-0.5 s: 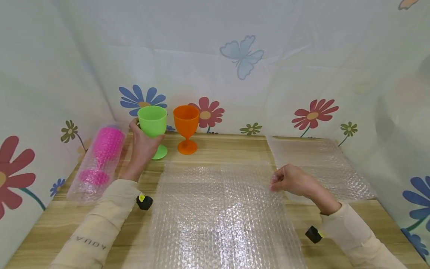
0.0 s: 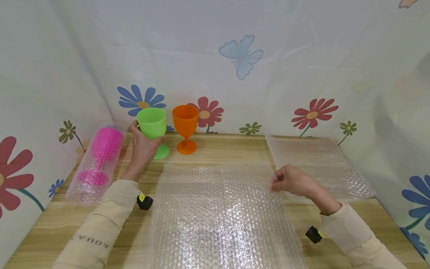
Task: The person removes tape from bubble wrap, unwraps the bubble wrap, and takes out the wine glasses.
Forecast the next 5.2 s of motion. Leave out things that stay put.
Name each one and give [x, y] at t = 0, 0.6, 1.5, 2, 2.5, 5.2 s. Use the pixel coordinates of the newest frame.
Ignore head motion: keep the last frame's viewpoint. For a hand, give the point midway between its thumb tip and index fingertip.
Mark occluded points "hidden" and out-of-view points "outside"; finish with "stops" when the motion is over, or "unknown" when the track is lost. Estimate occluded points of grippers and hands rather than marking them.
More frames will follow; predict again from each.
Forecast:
clear bubble wrap sheet: [222, 220] [222, 220] [239, 208] [268, 189] [302, 169] [315, 170]
right hand: [265, 188] [266, 187] [283, 170] [310, 156] [346, 140] [339, 146]

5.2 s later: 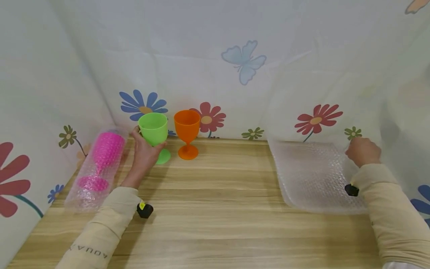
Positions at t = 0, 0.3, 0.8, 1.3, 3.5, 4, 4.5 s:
pink goblet in bubble wrap: [101, 166] [101, 166] [101, 166] [101, 166] [104, 182] [109, 189] [116, 195]
left hand: [151, 134] [151, 134] [150, 134] [145, 139] [101, 168] [103, 175] [108, 180]

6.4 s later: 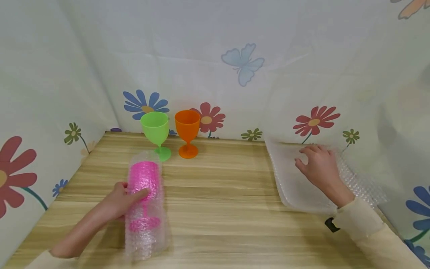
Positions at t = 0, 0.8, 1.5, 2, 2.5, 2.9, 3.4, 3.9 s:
pink goblet in bubble wrap: [144, 200] [157, 202] [171, 201] [183, 199] [193, 197] [198, 197] [202, 197] [203, 198]
left hand: [135, 185] [147, 186] [161, 186] [174, 184] [181, 182] [187, 180] [192, 180] [194, 186]
right hand: [292, 156] [267, 172] [244, 192] [231, 203] [217, 213] [216, 216] stops

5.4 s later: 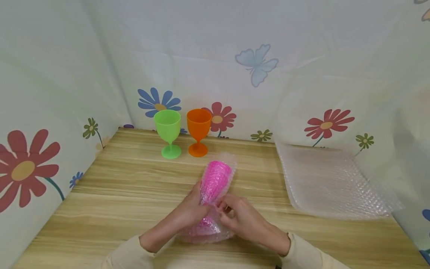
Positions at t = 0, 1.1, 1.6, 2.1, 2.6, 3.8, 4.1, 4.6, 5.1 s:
left hand: [203, 190] [203, 191] [207, 188] [204, 191] [205, 191] [204, 191] [201, 190] [206, 190] [219, 192]
right hand: [215, 213] [214, 210] [219, 212] [216, 210] [218, 207] [220, 206] [222, 207] [224, 208] [235, 204]

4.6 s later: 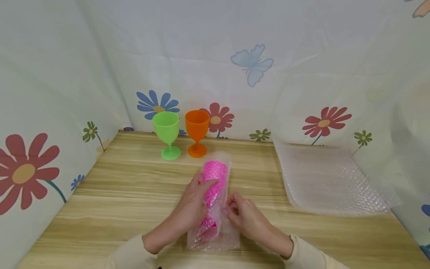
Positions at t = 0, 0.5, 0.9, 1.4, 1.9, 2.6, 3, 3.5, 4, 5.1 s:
left hand: [205, 189] [218, 191] [216, 195] [216, 197] [215, 195] [212, 182] [210, 177] [210, 176] [211, 173] [211, 172]
right hand: [223, 207] [234, 203] [241, 203] [236, 183] [226, 183] [222, 183] [222, 183] [219, 185] [223, 184] [223, 184]

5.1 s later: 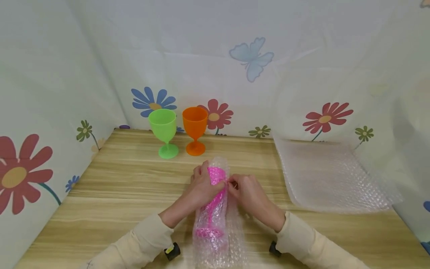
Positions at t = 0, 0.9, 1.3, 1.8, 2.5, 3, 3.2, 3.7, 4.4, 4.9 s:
left hand: [210, 171] [211, 171] [211, 172] [214, 172] [214, 172] [211, 172] [209, 172] [204, 173] [206, 172] [219, 180]
right hand: [223, 184] [223, 183] [223, 182] [215, 177] [224, 173] [228, 172] [227, 170] [233, 168] [240, 191] [228, 205]

